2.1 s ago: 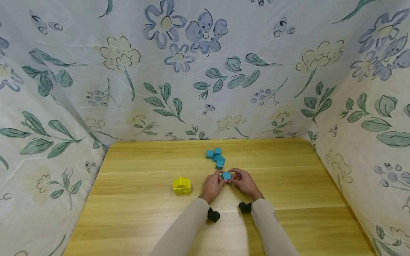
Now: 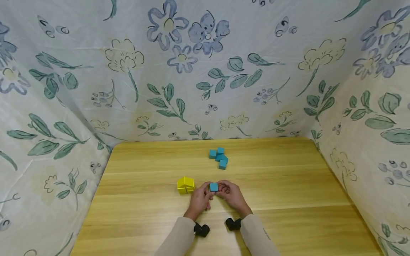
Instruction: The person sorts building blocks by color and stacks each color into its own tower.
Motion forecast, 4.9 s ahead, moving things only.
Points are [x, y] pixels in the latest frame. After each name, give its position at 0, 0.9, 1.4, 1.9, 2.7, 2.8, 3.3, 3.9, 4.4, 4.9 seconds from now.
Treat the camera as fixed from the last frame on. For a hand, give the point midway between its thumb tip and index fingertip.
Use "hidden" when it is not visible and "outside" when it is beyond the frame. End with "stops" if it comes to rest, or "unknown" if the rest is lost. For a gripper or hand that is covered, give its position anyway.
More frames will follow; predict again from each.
blue cube block: [223, 164] [223, 164] [222, 164] [223, 164] [222, 184] [222, 185] stops
right hand: [219, 190] [229, 166] [226, 165] [226, 166] [227, 185] [226, 187] stops

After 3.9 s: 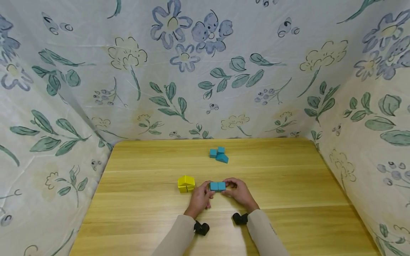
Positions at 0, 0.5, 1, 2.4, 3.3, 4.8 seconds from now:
blue cube block: [213, 153] [213, 153] [213, 153] [213, 152] [213, 154] [219, 167]
right hand: [225, 188] [225, 188] [226, 188] [218, 154] [217, 155] [224, 167]

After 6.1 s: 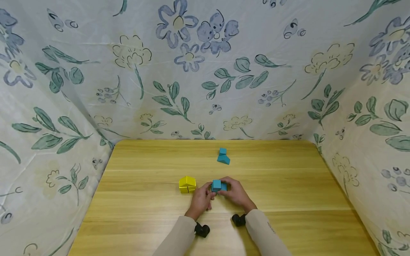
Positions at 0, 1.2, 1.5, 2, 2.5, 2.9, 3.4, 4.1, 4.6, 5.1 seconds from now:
blue cube block: [222, 151] [222, 151] [222, 151] [222, 151] [222, 151] [223, 151] [222, 151] [222, 150] [225, 147] [229, 167]
right hand: [221, 187] [220, 189] [220, 189] [227, 184] [233, 158] [227, 151] [226, 151] [226, 150] [229, 148] [233, 166]

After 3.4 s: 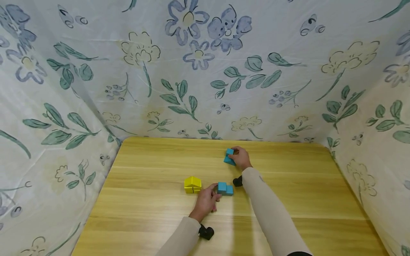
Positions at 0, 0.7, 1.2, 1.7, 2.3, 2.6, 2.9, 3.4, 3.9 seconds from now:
blue cube block: [230, 152] [230, 151] [233, 148] [236, 169] [233, 184] stops
right hand: [233, 152] [233, 151] [237, 149] [240, 169] [237, 185] [236, 187] stops

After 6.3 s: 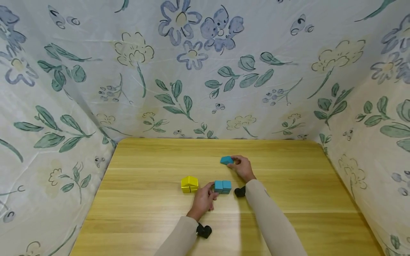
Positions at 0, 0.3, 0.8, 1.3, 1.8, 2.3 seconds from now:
blue triangular block: [227, 160] [228, 163] [229, 166] [228, 173] [224, 181] hidden
right hand: [233, 161] [234, 164] [235, 168] [234, 175] [231, 182] unknown

